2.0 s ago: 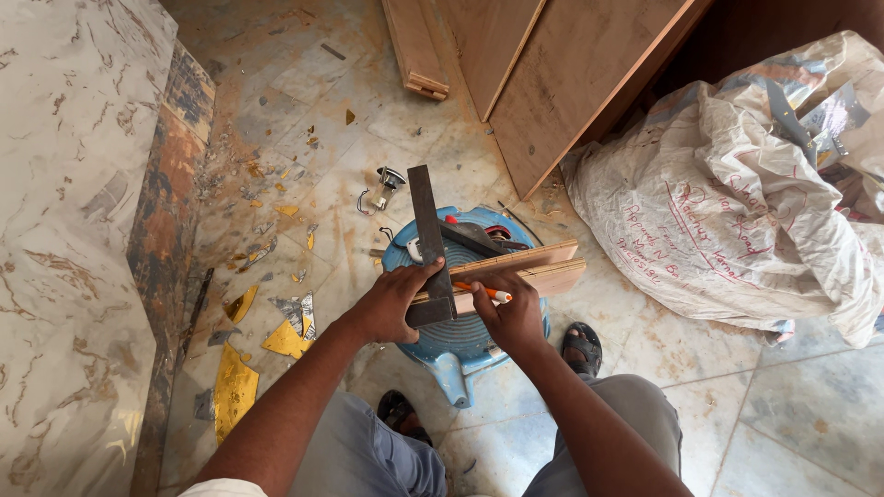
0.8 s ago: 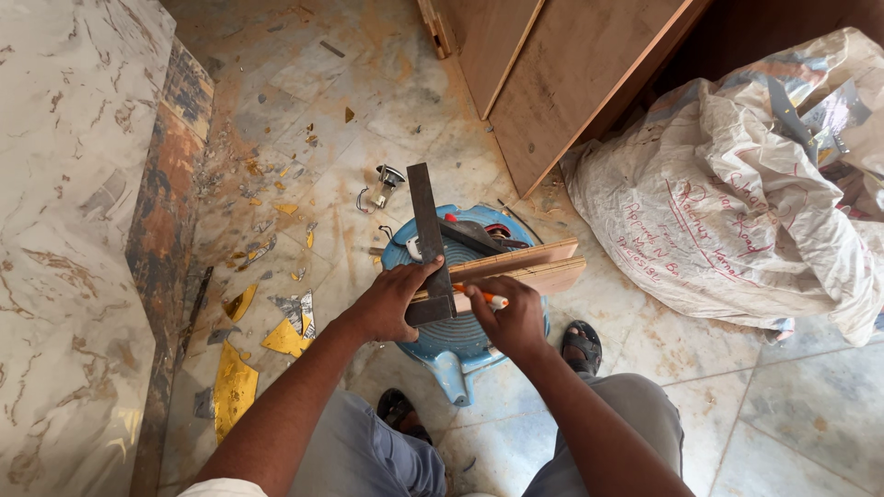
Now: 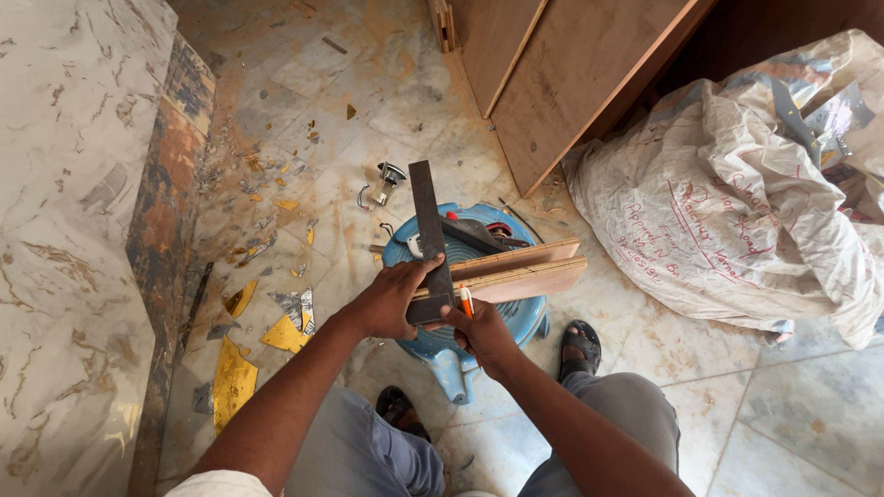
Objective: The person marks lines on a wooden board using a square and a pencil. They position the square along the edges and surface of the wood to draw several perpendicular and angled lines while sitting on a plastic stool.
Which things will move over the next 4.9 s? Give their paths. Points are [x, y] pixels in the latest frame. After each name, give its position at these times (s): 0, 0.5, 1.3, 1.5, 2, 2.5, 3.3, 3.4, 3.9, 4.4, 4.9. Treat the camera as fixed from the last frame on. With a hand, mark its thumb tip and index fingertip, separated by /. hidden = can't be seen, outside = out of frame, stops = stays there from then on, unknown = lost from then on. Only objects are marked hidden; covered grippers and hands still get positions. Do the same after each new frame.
orange pencil: [467, 306] [467, 307] [460, 309] [460, 310] [459, 310] [461, 310] [484, 309] [500, 292] [470, 286] [465, 284] [464, 282]
left hand: [412, 334]/[437, 255] [430, 331]/[438, 255] [406, 335]/[419, 254] [406, 337]/[422, 255] [408, 335]/[421, 256] [404, 339]/[421, 256] [399, 339]/[420, 256] [399, 336]/[419, 254] [409, 297]/[421, 251] [409, 302]/[422, 254] [412, 322]/[421, 254]
right hand: [444, 307]/[439, 319] [443, 304]/[436, 318] [436, 307]/[440, 322] [438, 309]/[435, 320] [438, 309]/[436, 322] [438, 308]/[435, 321] [487, 279]/[471, 297] [497, 268]/[479, 282] [463, 287]/[462, 272] [459, 286]/[459, 271] [456, 283]/[457, 270]

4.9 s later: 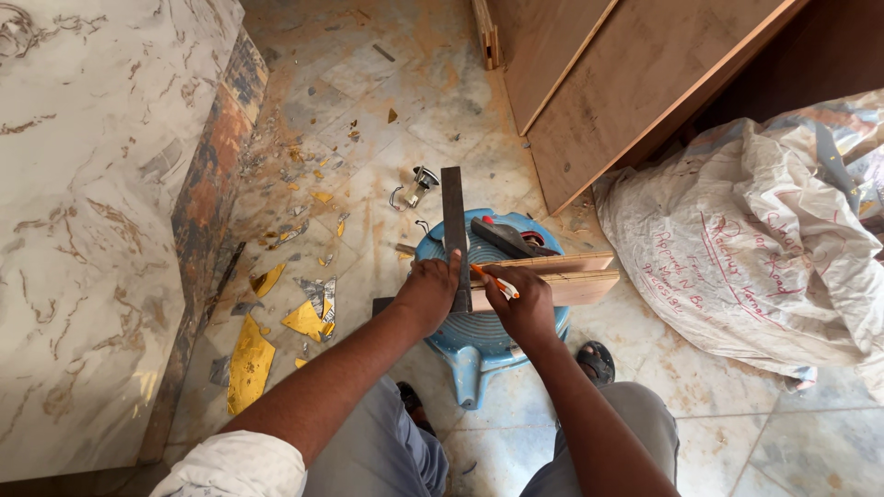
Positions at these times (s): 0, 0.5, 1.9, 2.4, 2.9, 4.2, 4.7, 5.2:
orange pencil: [495, 282] [497, 289] [506, 300] [484, 313] [477, 322] stops
left hand: [436, 317]/[452, 251] [435, 316]/[452, 251] [431, 319]/[451, 252] [438, 318]/[447, 255] [420, 331]/[440, 259] [418, 330]/[438, 260] [415, 331]/[440, 267] [410, 327]/[437, 267]
right hand: [487, 281]/[489, 269] [489, 285]/[491, 279] [492, 293]/[502, 313] [458, 308]/[457, 325] [449, 305]/[456, 317] [442, 306]/[443, 314] stops

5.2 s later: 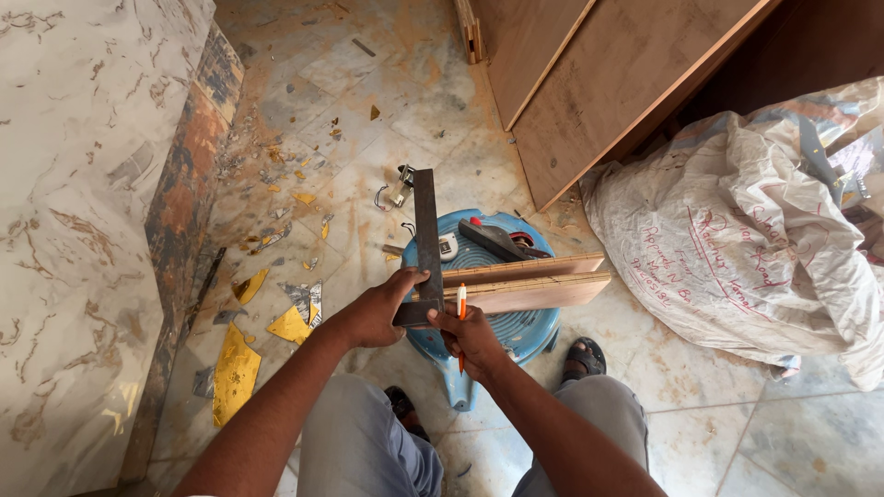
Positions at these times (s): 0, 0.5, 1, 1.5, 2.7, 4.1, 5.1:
orange pencil: [461, 326] [461, 326] [460, 328] [461, 327] [462, 327] [462, 325] [466, 302]
left hand: [400, 335]/[424, 273] [407, 337]/[427, 273] [406, 342]/[426, 274] [407, 337]/[429, 275] [425, 337]/[428, 274] stops

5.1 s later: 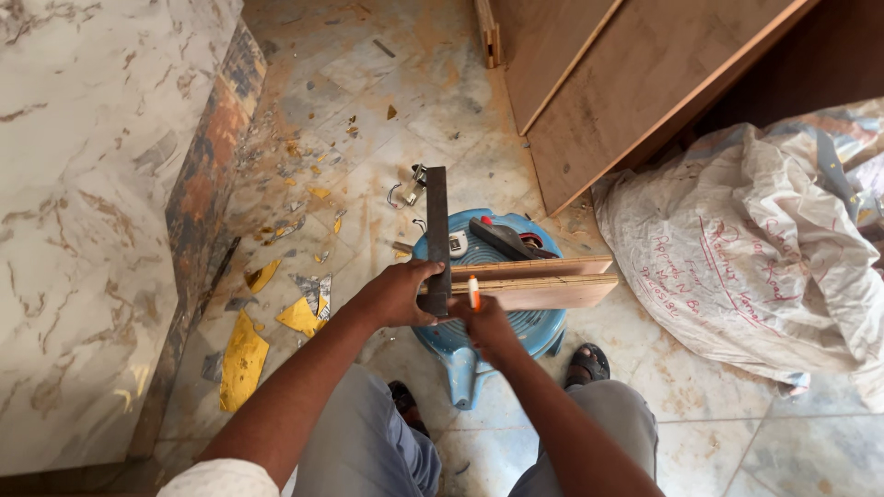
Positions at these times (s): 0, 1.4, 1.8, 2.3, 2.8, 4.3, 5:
dark metal try square: [438, 244] [436, 243] [437, 243] [436, 243] [435, 238] [455, 227] [527, 240]
orange pencil: [474, 297] [473, 291] [473, 295] [477, 306] [510, 332] [500, 304] [567, 309]
grooved wooden board: [522, 284] [522, 281] [522, 281] [522, 280] [515, 278] [545, 262] [531, 263]
left hand: [433, 324]/[440, 264] [431, 324]/[439, 261] [432, 323]/[438, 261] [432, 323]/[439, 261] [433, 315]/[440, 257] [468, 301]/[460, 255] [483, 250]/[474, 219]
right hand: [450, 305]/[449, 317] [465, 290]/[465, 278] [463, 295]/[464, 282] [465, 295]/[467, 291] [495, 319]/[494, 339] [479, 293]/[470, 306] [544, 302]/[537, 297]

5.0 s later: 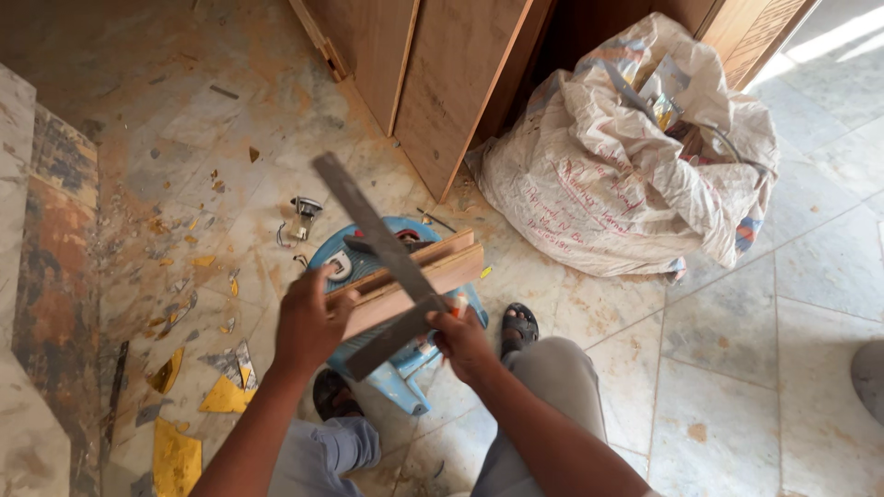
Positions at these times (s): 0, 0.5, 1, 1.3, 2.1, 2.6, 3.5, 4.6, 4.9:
dark metal try square: [398, 262] [420, 245] [413, 258] [415, 262] [411, 277] [416, 273] [419, 318] stops
orange pencil: [457, 315] [468, 325] [458, 328] [455, 330] [462, 333] [471, 330] [451, 367] [442, 370] [440, 369]
grooved wooden board: [405, 286] [401, 302] [394, 313] [397, 312] [401, 307] [402, 309] [397, 308] stops
left hand: [353, 290]/[334, 263] [380, 342]/[353, 316] [342, 301]/[350, 273] [408, 252]/[401, 257] [396, 240]/[399, 251] [394, 239]/[392, 255] [408, 246]/[388, 220] [410, 244]/[391, 210] [410, 243]/[390, 209]
right hand: [433, 316]/[426, 314] [448, 308]/[440, 307] [436, 312]/[431, 316] [437, 322]/[434, 316] [438, 312]/[439, 330] [456, 300]/[451, 319] [427, 364]/[426, 369] [420, 357]/[417, 374] [419, 354]/[416, 373]

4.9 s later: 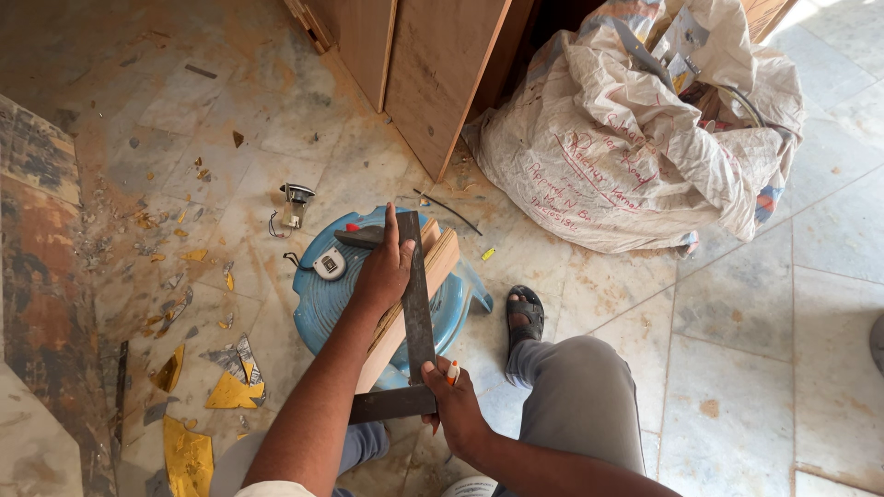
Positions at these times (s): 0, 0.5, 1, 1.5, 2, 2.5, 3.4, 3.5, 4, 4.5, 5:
orange pencil: [450, 378] [447, 382] [447, 383] [448, 382] [453, 379] [457, 368] [461, 247] [458, 244] [450, 247] stops
right hand: [427, 363]/[425, 384] [424, 363]/[423, 382] [423, 364]/[421, 382] [424, 363]/[422, 381] [428, 362]/[427, 381] [441, 351]/[430, 374] [449, 243]/[448, 232] [449, 242]/[445, 232] [441, 246]/[437, 234] stops

